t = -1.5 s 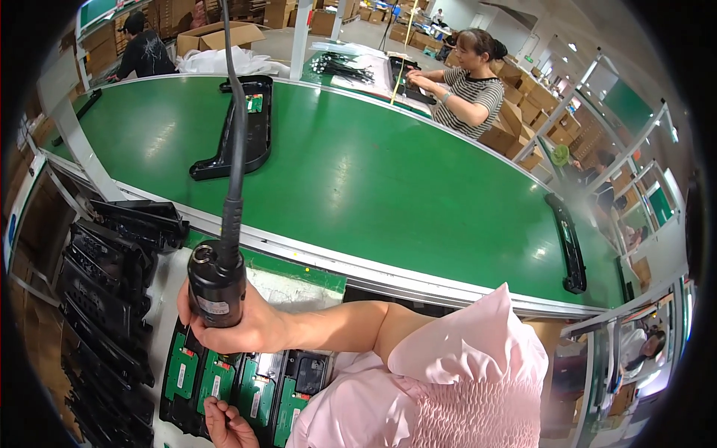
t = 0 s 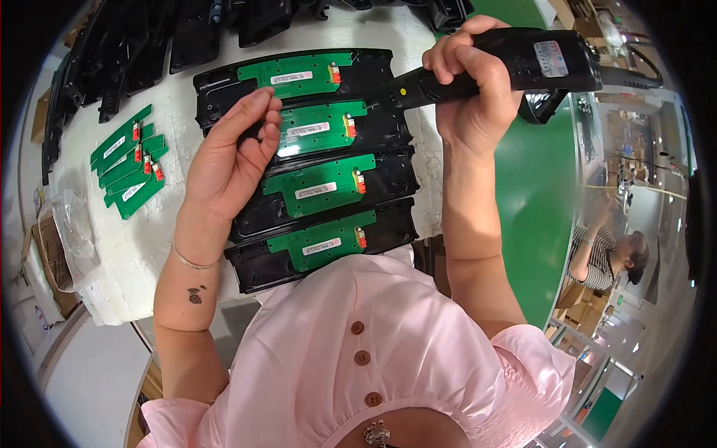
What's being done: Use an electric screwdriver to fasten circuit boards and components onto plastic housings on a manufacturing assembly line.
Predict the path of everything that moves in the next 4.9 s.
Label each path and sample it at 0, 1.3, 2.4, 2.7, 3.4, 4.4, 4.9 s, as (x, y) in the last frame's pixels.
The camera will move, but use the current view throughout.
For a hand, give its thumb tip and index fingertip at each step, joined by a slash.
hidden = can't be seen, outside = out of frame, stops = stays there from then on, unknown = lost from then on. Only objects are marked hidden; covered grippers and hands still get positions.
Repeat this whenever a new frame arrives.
black electric screwdriver: (499, 65) (557, 143) outside (371, 0) (499, 85) (331, 13) (248, 13)
handful of small black screws: hidden hidden (322, 177) (313, 173) (294, 162) (330, 177) hidden
left hand: (255, 98)/(268, 89) (257, 121)/(278, 116) (326, 140)/(348, 141) (335, 145)/(351, 146) (298, 117)/(317, 117) (332, 143)/(364, 143) (339, 141)/(357, 145)
right hand: (471, 51)/(466, 24) (531, 163)/(527, 85) outside (325, 8)/outside (590, 128)/(600, 25) outside (194, 46)/(211, 8)

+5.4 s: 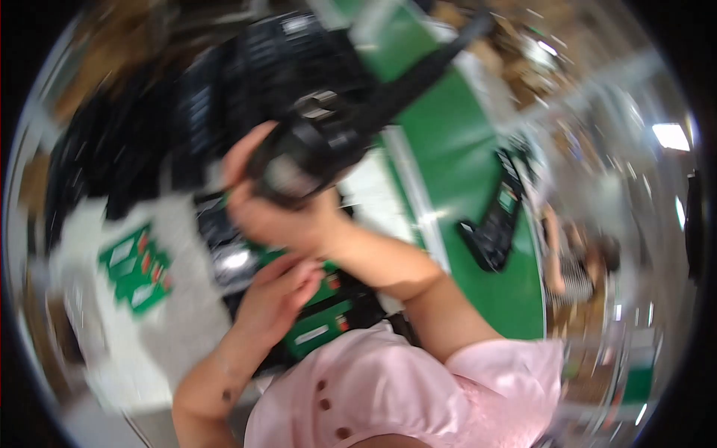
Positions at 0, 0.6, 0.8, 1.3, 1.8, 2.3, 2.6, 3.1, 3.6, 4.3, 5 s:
black electric screwdriver: (300, 157) (446, 202) (425, 232) (376, 202) (326, 209) (371, 282) (428, 312) (380, 207) (360, 205) (504, 295) (460, 187)
handful of small black screws: hidden hidden hidden (306, 312) (269, 315) (290, 314) (302, 313) (321, 311) hidden hidden hidden
left hand: (307, 274)/(310, 261) (249, 239)/(269, 234) (242, 251)/(264, 245) (299, 293)/(317, 288) (282, 304)/(292, 294) (269, 286)/(280, 278) (287, 283)/(301, 283) (306, 293)/(331, 285) (301, 289)/(312, 284) (292, 284)/(310, 270) (286, 292)/(297, 297)
right hand: (239, 207)/(235, 184) (405, 238)/(416, 208) (384, 268)/(390, 237) (359, 210)/(336, 170) (295, 227)/(276, 201) (386, 296)/(389, 256) (474, 351)/(501, 312) (346, 211)/(347, 180) (318, 223)/(315, 202) (464, 327)/(470, 300) (397, 209)/(403, 195)

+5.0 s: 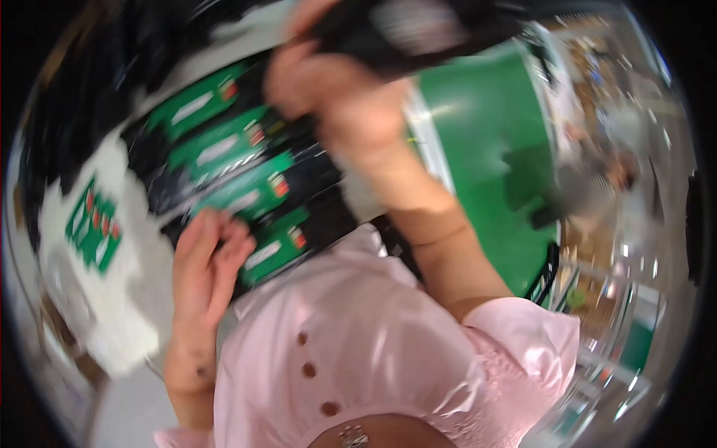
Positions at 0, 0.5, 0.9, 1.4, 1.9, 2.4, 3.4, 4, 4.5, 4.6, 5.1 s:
black electric screwdriver: (392, 28) (289, 53) (258, 58) (327, 255) (297, 156) (277, 161) (297, 183) (253, 120) (364, 241) (376, 246) (354, 120)
handful of small black screws: hidden hidden hidden hidden (281, 257) (247, 252) (271, 238) (240, 246) (259, 244) (263, 243) (281, 241)
left hand: (207, 219)/(222, 222) (200, 226)/(210, 217) (207, 219)/(217, 205) (233, 207)/(250, 199) (261, 227)/(297, 215) (259, 235)/(273, 225) (244, 208)/(280, 192) (257, 228)/(269, 212) (242, 218)/(260, 204) (247, 217)/(264, 204) (264, 219)/(292, 203)
right hand: (285, 77)/(293, 56) (237, 70)/(243, 29) (202, 95)/(216, 56) (410, 380)/(475, 318) (274, 165)/(257, 114) (255, 179)/(233, 137) (301, 187)/(247, 112) (235, 144)/(204, 115) (449, 326)/(489, 291) (461, 334)/(496, 299) (339, 118)/(304, 75)

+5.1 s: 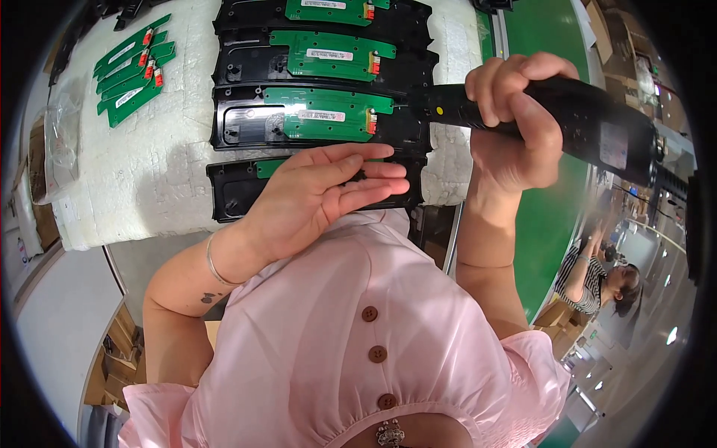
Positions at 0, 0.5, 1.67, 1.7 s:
black electric screwdriver: (543, 118) (537, 92) (512, 165) (511, 159)
handful of small black screws: (356, 177) hidden (357, 212) (357, 213)
left hand: (356, 146)/(385, 148) (349, 141)/(376, 148) (365, 162)/(396, 178) (366, 168)/(396, 182)
right hand: (529, 107)/(532, 58) (503, 88)/(502, 49) (495, 168)/(528, 115) (492, 155)/(520, 104)

